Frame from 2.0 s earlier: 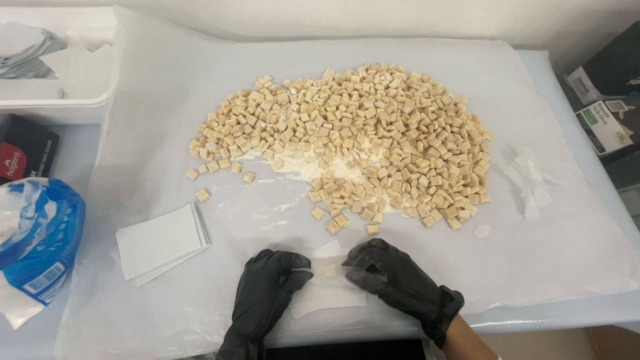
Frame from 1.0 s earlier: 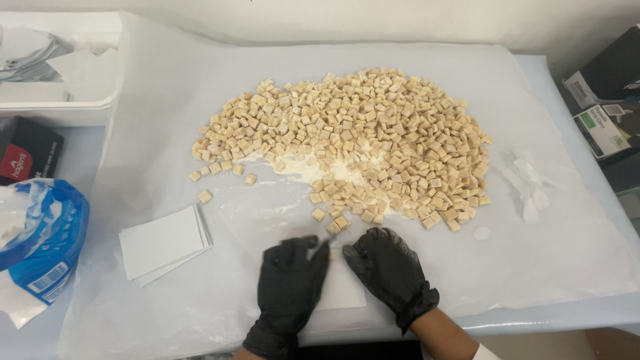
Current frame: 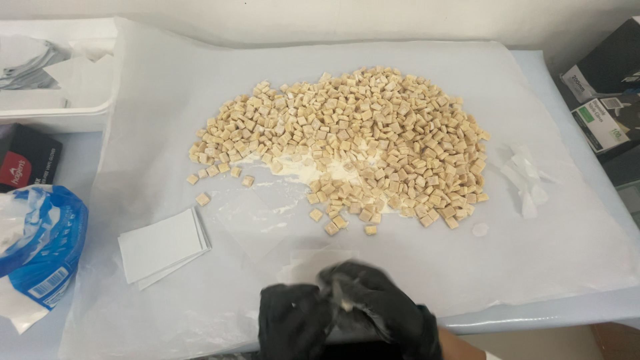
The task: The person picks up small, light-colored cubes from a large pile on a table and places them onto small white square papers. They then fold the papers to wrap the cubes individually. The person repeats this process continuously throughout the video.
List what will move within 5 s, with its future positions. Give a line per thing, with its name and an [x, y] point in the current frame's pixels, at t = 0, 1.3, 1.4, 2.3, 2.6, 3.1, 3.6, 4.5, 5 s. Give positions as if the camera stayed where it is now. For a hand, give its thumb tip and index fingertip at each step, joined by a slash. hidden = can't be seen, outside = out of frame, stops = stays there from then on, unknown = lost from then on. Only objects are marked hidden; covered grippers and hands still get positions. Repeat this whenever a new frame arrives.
small beige cube: hidden hidden [340, 276] [326, 266] [324, 254] [333, 266] [344, 279] hidden hidden
white wrapping paper: [315, 266] [319, 267] [317, 272] [316, 265] [319, 254] [342, 244] [344, 282] hidden hidden
left hand: [333, 320]/[330, 305] [303, 285]/[302, 273] [296, 298]/[307, 270] [307, 263]/[306, 257] [313, 258]/[304, 250] [318, 257]/[328, 233] [337, 294]/[334, 277] [226, 333]/[205, 296] [307, 280]/[305, 265]
right hand: [338, 283]/[323, 283] [347, 285]/[332, 268] [346, 282]/[334, 263] [338, 270]/[331, 253] [332, 255]/[335, 248] [367, 233]/[368, 234] [360, 283]/[350, 266] [360, 235]/[355, 215] [354, 243]/[346, 229]

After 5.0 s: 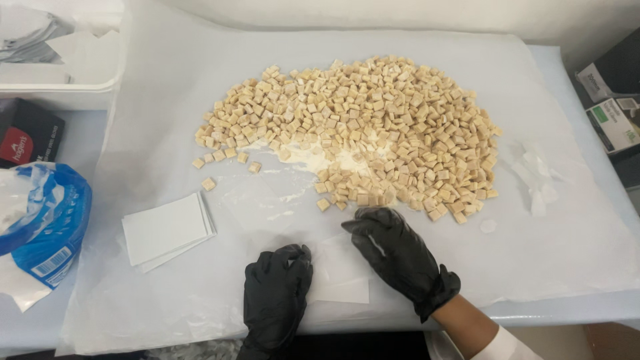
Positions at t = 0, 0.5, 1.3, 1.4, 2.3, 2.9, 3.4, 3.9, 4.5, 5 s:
small beige cube: hidden [359, 216] [334, 263] [334, 263] [349, 274] hidden hidden hidden hidden hidden
white wrapping paper: [335, 272] [337, 275] [330, 263] [328, 263] [353, 273] [330, 299] hidden hidden hidden hidden
small beige cube: hidden hidden [381, 219] [381, 219] [381, 219] [381, 219] [379, 219] [339, 269] [335, 265] [340, 261]
left hand: [309, 269]/[309, 255] [311, 275]/[308, 258] [317, 259]/[316, 253] [315, 255]/[314, 244] [333, 289]/[332, 274] [319, 303]/[313, 290] [258, 276]/[256, 250] [302, 280]/[296, 260] [308, 284]/[317, 268] [316, 300]/[329, 282]
right hand: [359, 235]/[351, 221] [361, 225]/[360, 208] [349, 264]/[339, 255] [337, 273]/[329, 257] [359, 282]/[358, 273] [343, 286]/[332, 275] [379, 224]/[375, 213] [338, 275]/[329, 260] [348, 264]/[339, 252] [346, 269]/[339, 252]

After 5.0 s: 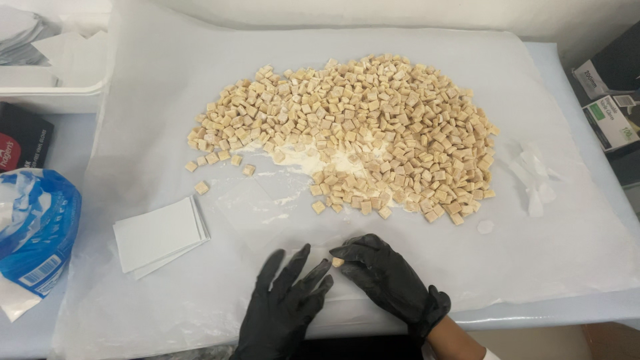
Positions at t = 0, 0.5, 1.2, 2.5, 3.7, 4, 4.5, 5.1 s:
small beige cube: [337, 262] [333, 268] [335, 250] hidden [193, 320] stops
white wrapping paper: [325, 265] [330, 266] [335, 250] hidden [189, 317] stops
small beige cube: hidden hidden hidden hidden [328, 264] [323, 252] hidden hidden
white wrapping paper: hidden hidden hidden [324, 272] [326, 261] [323, 252] [344, 242] [321, 285]
left hand: [313, 302]/[326, 283] [306, 272]/[304, 261] [332, 262]/[327, 248] [233, 308]/[213, 263] [308, 265]/[309, 254] [315, 263]/[310, 247] [320, 251]/[322, 235] [324, 295]/[332, 286]
right hand: [343, 270]/[336, 253] [355, 252]/[344, 243] [342, 246]/[352, 248] [357, 222]/[360, 199] [346, 249]/[331, 245] [335, 258]/[333, 248] [379, 244]/[369, 234] [344, 298]/[330, 268]

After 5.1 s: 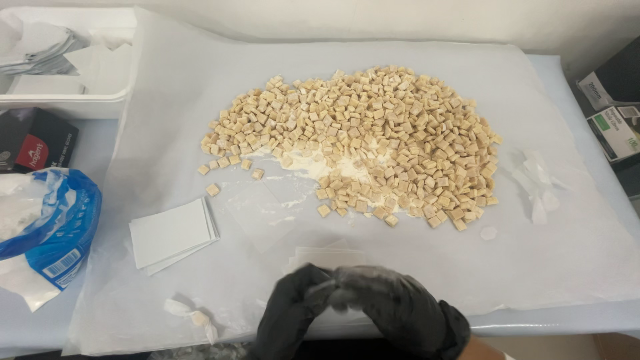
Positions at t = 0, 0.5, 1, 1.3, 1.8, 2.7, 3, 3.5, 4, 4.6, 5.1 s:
small beige cube: hidden hidden hidden [381, 219] [341, 275] [333, 261] [337, 269] [345, 287] [342, 293] hidden hidden
white wrapping paper: [328, 257] [328, 257] [328, 257] [328, 257] [325, 272] [331, 260] [343, 248] [346, 290] [341, 291] hidden hidden
small beige cube: hidden hidden hidden hidden hidden hidden hidden hidden hidden [369, 225] [334, 273]
white wrapping paper: hidden hidden hidden hidden hidden hidden hidden [325, 257] [325, 257] [335, 270] [326, 276]
left hand: [328, 298]/[336, 290] outside/[163, 340] [175, 319]/[159, 316] [286, 291]/[288, 263] [310, 280]/[309, 270] [317, 264]/[305, 253] [322, 262]/[328, 235] [329, 292]/[337, 285] [321, 302]/[318, 305] [302, 281]/[302, 260] [310, 299]/[319, 278]
right hand: [348, 301]/[335, 270] [373, 245]/[363, 231] [362, 214]/[358, 198] [379, 225]/[379, 213] [343, 283]/[332, 261] [351, 255]/[364, 258] [369, 247]/[368, 243] [362, 296]/[360, 272] [350, 277]/[334, 268] [367, 237]/[361, 215] [345, 289]/[332, 260]

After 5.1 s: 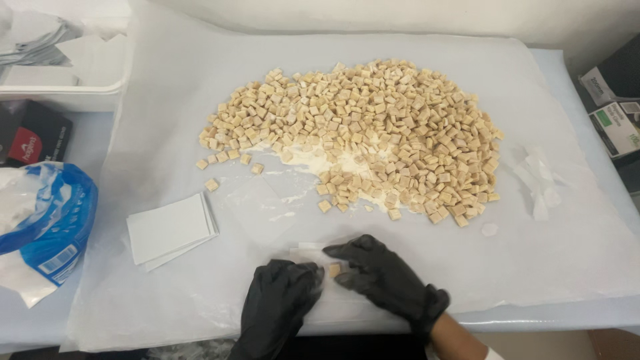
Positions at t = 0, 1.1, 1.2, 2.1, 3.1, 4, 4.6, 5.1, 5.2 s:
white wrapping paper: [326, 272] [364, 271] [362, 287] hidden hidden hidden hidden hidden hidden
small beige cube: hidden hidden hidden hidden hidden [338, 255] [342, 272] [347, 289] [357, 300]
white wrapping paper: hidden hidden [330, 260] [330, 260] [323, 264] [338, 250] [358, 288] [367, 295] [375, 309]
left hand: [309, 295]/[319, 273] [335, 270]/[347, 250] [335, 296]/[351, 277] [253, 295]/[248, 248] [291, 298]/[314, 259] [333, 269]/[333, 244] [335, 292]/[341, 269] [336, 289]/[333, 281] [332, 313]/[340, 296]
right hand: [345, 284]/[332, 256] [372, 258]/[361, 253] [358, 298]/[347, 297] [396, 204]/[391, 193] [339, 281]/[327, 262] [349, 252]/[363, 256] [359, 292]/[352, 280] [394, 233]/[380, 266] [381, 263]/[350, 294]

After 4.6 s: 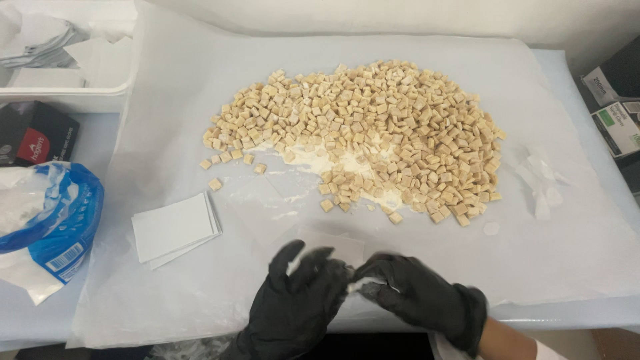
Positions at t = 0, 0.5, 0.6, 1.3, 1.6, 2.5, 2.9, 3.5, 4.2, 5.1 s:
small beige cube: [345, 272] [349, 289] [359, 300] hidden hidden hidden hidden hidden hidden hidden
white wrapping paper: [360, 285] [369, 292] [377, 305] [353, 289] [339, 306] hidden hidden hidden hidden hidden
small beige cube: [395, 218] [395, 218] [395, 218] [395, 218] [395, 218] [335, 275] [329, 272] [335, 279] [344, 288] hidden
white wrapping paper: [335, 247] [335, 247] [335, 247] [335, 247] [335, 247] [319, 253] [326, 259] [346, 255] [347, 288] hidden
white wrapping paper: hidden hidden hidden hidden hidden hidden hidden hidden [322, 249] [334, 262]
left hand: [337, 291]/[343, 268] [339, 288]/[335, 281] [335, 312]/[342, 295] [329, 292]/[347, 302] [323, 331]/[318, 309] [291, 310]/[320, 287] [317, 262]/[317, 254] [332, 271]/[336, 255] [329, 287]/[338, 297] [314, 285]/[305, 246]
right hand: [361, 291]/[354, 280] [396, 233]/[382, 265] [383, 262]/[352, 293] [356, 303]/[341, 296] [348, 308]/[326, 309] [332, 286]/[331, 265] [342, 272]/[334, 263] [348, 267]/[363, 272] [358, 290]/[351, 272] [357, 212]/[347, 196]

